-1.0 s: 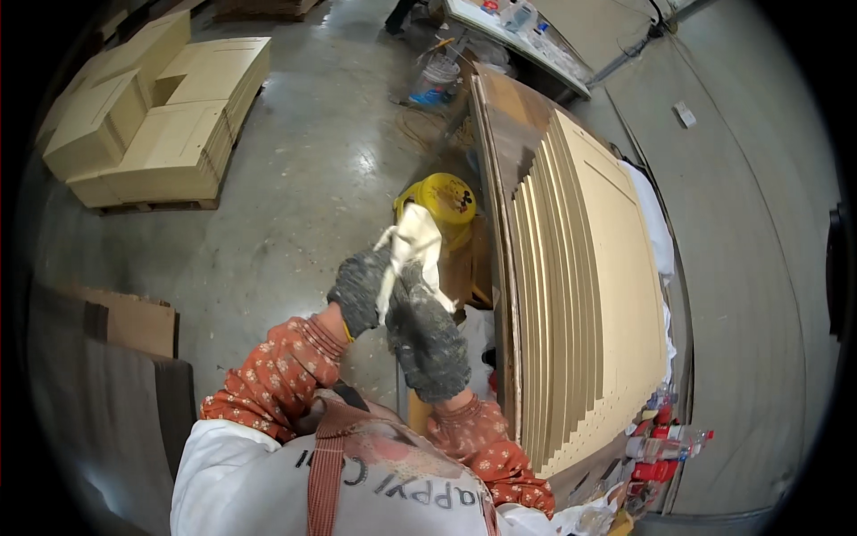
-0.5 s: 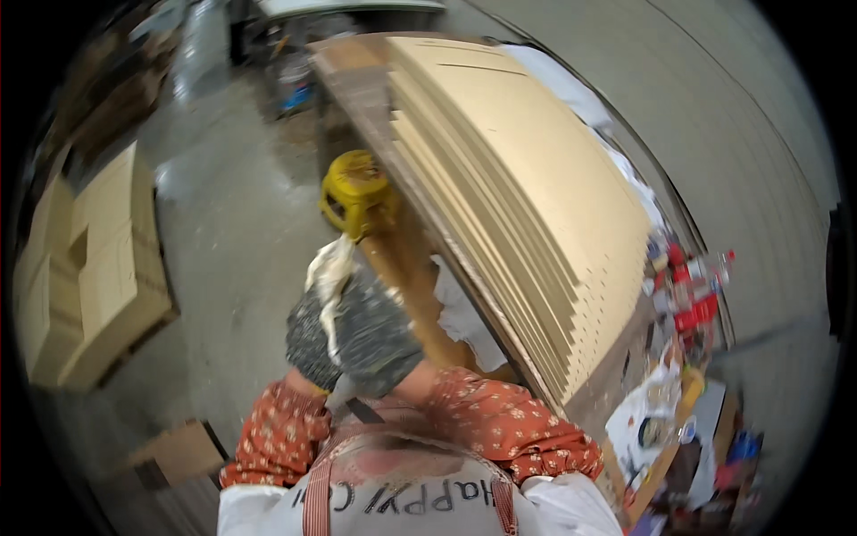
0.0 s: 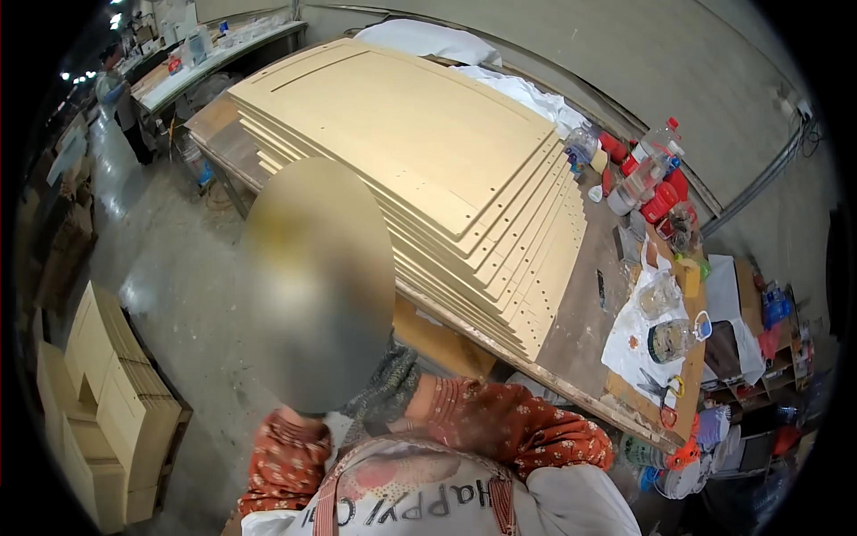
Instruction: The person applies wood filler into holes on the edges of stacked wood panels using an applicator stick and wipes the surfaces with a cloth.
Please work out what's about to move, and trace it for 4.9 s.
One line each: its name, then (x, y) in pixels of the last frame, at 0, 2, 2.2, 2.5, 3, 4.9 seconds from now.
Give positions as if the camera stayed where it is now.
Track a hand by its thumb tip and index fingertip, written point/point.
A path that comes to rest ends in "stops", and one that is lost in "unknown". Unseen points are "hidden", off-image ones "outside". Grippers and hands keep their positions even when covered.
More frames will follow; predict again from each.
cream wiping cloth: hidden (590, 250) (523, 139) (445, 147) (448, 150) (423, 158)
gray sanding block: hidden (685, 233) (685, 233) (624, 233) (597, 120) (659, 189)
left hand: (320, 344)/(316, 317) (561, 238)/(589, 186) (487, 131)/(521, 100) (434, 160)/(430, 129) (444, 172)/(436, 142) (620, 256)/(632, 246)
right hand: (307, 366)/(296, 308) (587, 213)/(578, 177) (595, 212)/(595, 200) (609, 241)/(625, 234) (548, 141)/(551, 114) (587, 181)/(592, 158)

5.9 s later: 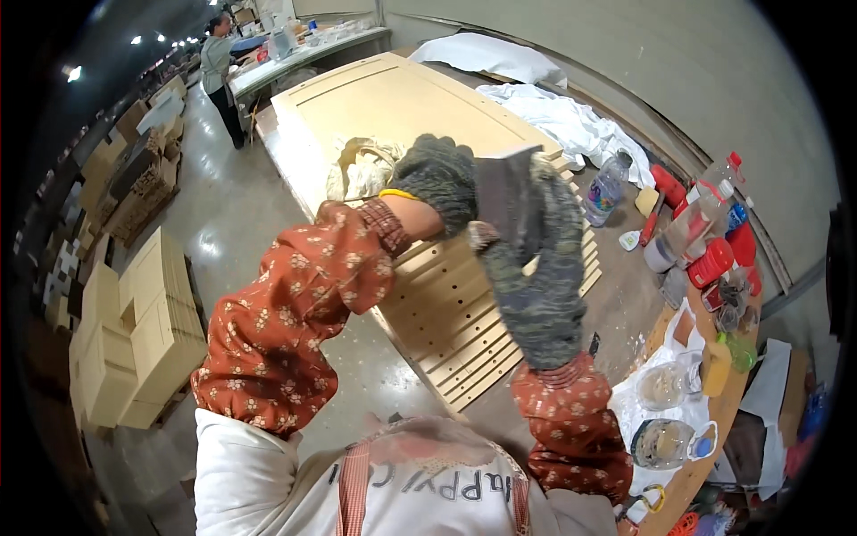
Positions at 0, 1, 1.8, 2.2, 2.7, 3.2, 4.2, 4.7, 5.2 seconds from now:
cream wiping cloth: (364, 172) (364, 172) (419, 162) (417, 160) (423, 162) (421, 161) (419, 161) (422, 160) (413, 161)
gray sanding block: (505, 192) (611, 237) (610, 173) (615, 175) (611, 211) (606, 229) (616, 255) (609, 232) (595, 195)
left hand: (462, 205)/(459, 181) (428, 165)/(435, 130) (422, 205)/(430, 160) (415, 196)/(427, 159) stops
right hand: (478, 236)/(536, 170) (582, 255)/(624, 219) (599, 200)/(595, 178) (589, 191)/(592, 181) (597, 232)/(600, 211) (592, 255)/(602, 239) (608, 269)/(610, 257) (578, 251)/(587, 235) (555, 218)/(565, 197)

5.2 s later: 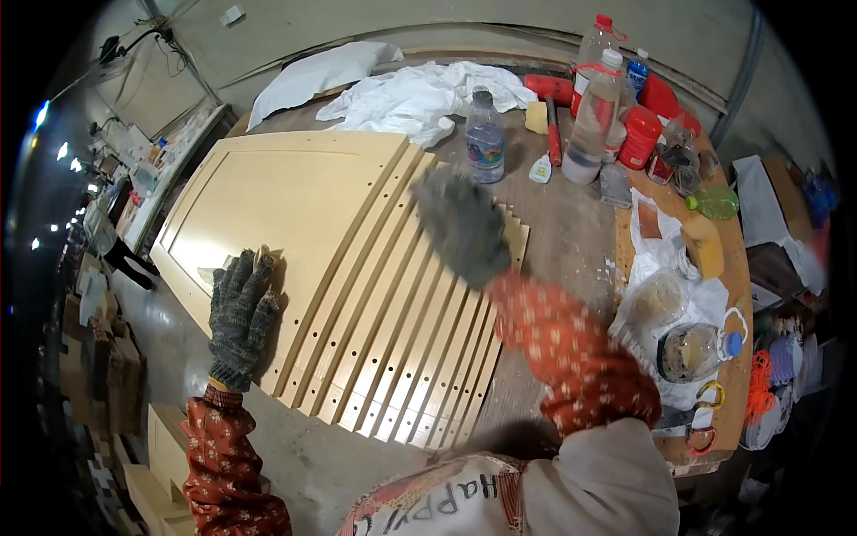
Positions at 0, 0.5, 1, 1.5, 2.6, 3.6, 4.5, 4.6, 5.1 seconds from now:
cream wiping cloth: (254, 267) (248, 273) (264, 270) (252, 264) (217, 274) (217, 270) (211, 288) (249, 267) (256, 260)
gray sanding block: (430, 188) (339, 280) (302, 368) (286, 388) (322, 390) (339, 365) (379, 358) (347, 376) (358, 401)
right hand: (428, 214)/(424, 186) (363, 287)/(348, 260) (325, 376)/(305, 342) (311, 408)/(281, 391) (336, 420)/(304, 393) (361, 397)/(336, 364) (378, 382)/(372, 340) (367, 401)/(350, 364) (383, 420)/(346, 401)

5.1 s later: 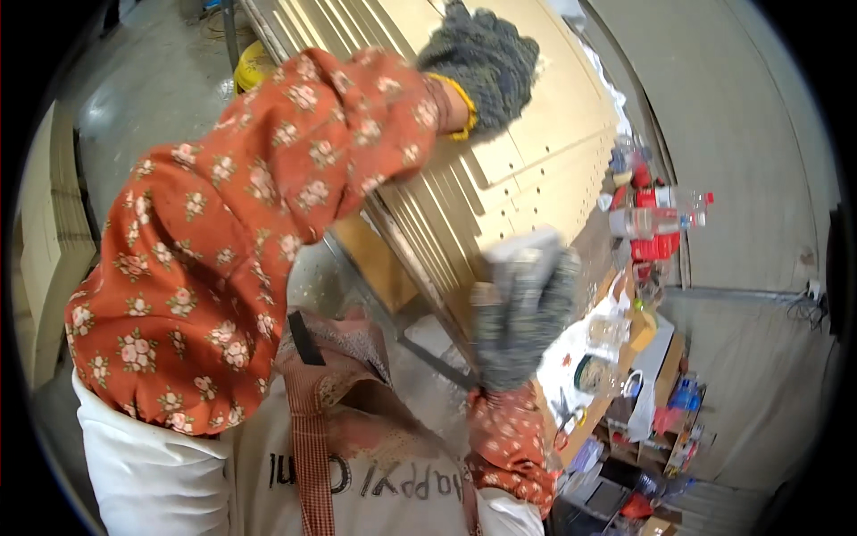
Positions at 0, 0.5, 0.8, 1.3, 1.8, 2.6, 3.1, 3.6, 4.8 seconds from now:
cream wiping cloth: (538, 63) (543, 64) (542, 67) (541, 71) (529, 63) (525, 73) (529, 67) (523, 53) (526, 70)
gray sanding block: (522, 255) (519, 247) (521, 250) (490, 283) (527, 306) (506, 331) (467, 328) (430, 333) (408, 295)
left hand: (539, 79)/(522, 54) (531, 71)/(522, 49) (520, 62)/(517, 41) (539, 76)/(519, 50) (536, 84)/(516, 54) (512, 77)/(504, 52) (514, 73)/(505, 50) (513, 59)/(502, 41) (516, 77)/(508, 52)
right hand: (507, 283)/(541, 252) (499, 278)/(510, 244) (519, 275)/(519, 249) (486, 302)/(517, 279) (486, 322)/(515, 300) (488, 341)/(514, 330) (433, 325)/(476, 327) (397, 333)/(440, 339) (376, 301)/(430, 298)

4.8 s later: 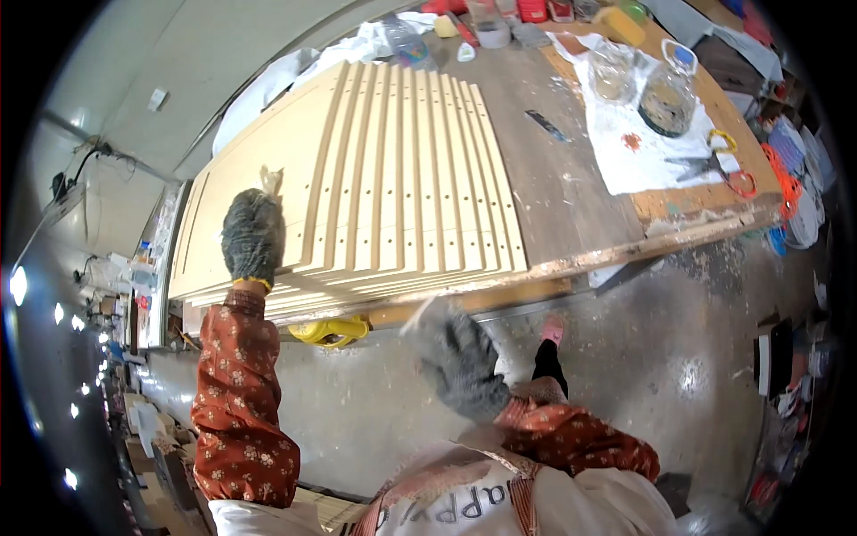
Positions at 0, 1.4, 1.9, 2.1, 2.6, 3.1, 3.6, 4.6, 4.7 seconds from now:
cream wiping cloth: (270, 184) (266, 184) (255, 197) (270, 183) (264, 199) stops
gray sanding block: (427, 324) (373, 179) (487, 294) (546, 253) (534, 176) (372, 149) (416, 83) (459, 72) (447, 71)
left hand: (271, 198)/(261, 195) (276, 199)/(262, 200) (273, 200)/(252, 194) (289, 192)/(250, 186) (265, 220)/(246, 210) stops
right hand: (422, 351)/(436, 307) (352, 247)/(320, 215) (478, 342)/(464, 309) (527, 293)/(523, 252) (537, 188)/(515, 157) (388, 159)/(360, 132) (416, 74)/(406, 63) (451, 69)/(442, 56) (445, 65)/(435, 52)

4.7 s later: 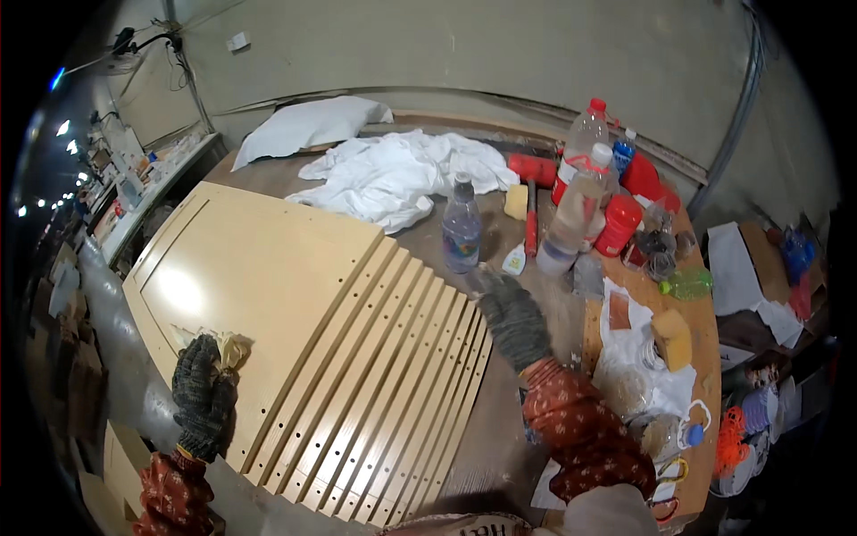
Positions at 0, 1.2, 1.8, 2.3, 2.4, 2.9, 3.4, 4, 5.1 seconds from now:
cream wiping cloth: (230, 351) (238, 287) (527, 352) (506, 344) stops
gray sanding block: (482, 281) (557, 327) stops
clear plastic cover: (631, 393) (631, 393) (631, 393) (624, 385) (642, 384) (599, 317) (601, 339) (590, 332) (590, 332)
yellow sponge: (672, 339) (672, 339) (672, 339) (672, 339) (672, 339) (671, 343) (727, 341) hidden (707, 409)
small cup of wood filler: (627, 397) (627, 397) (627, 397) (627, 397) (627, 397) (627, 397) (627, 397) (624, 394) (536, 468)
flat applicator stick: hidden hidden hidden hidden hidden hidden (649, 353) (652, 351) (732, 386)
left hand: (224, 380)/(211, 346) (220, 320)/(220, 287) (558, 401)/(579, 337) (621, 418)/(624, 347) (644, 411)/(643, 344) (610, 335)/(598, 287) (596, 360)/(617, 330) (620, 419)/(640, 357) (557, 474)/(519, 445)
right hand: (481, 296)/(483, 269) (488, 435)/(512, 398) (637, 518)/(644, 511) (680, 447)/(689, 435) (692, 445)/(702, 432) (667, 369)/(697, 320) (722, 351)/(751, 328) (659, 370)/(660, 359) (739, 397)/(749, 395)

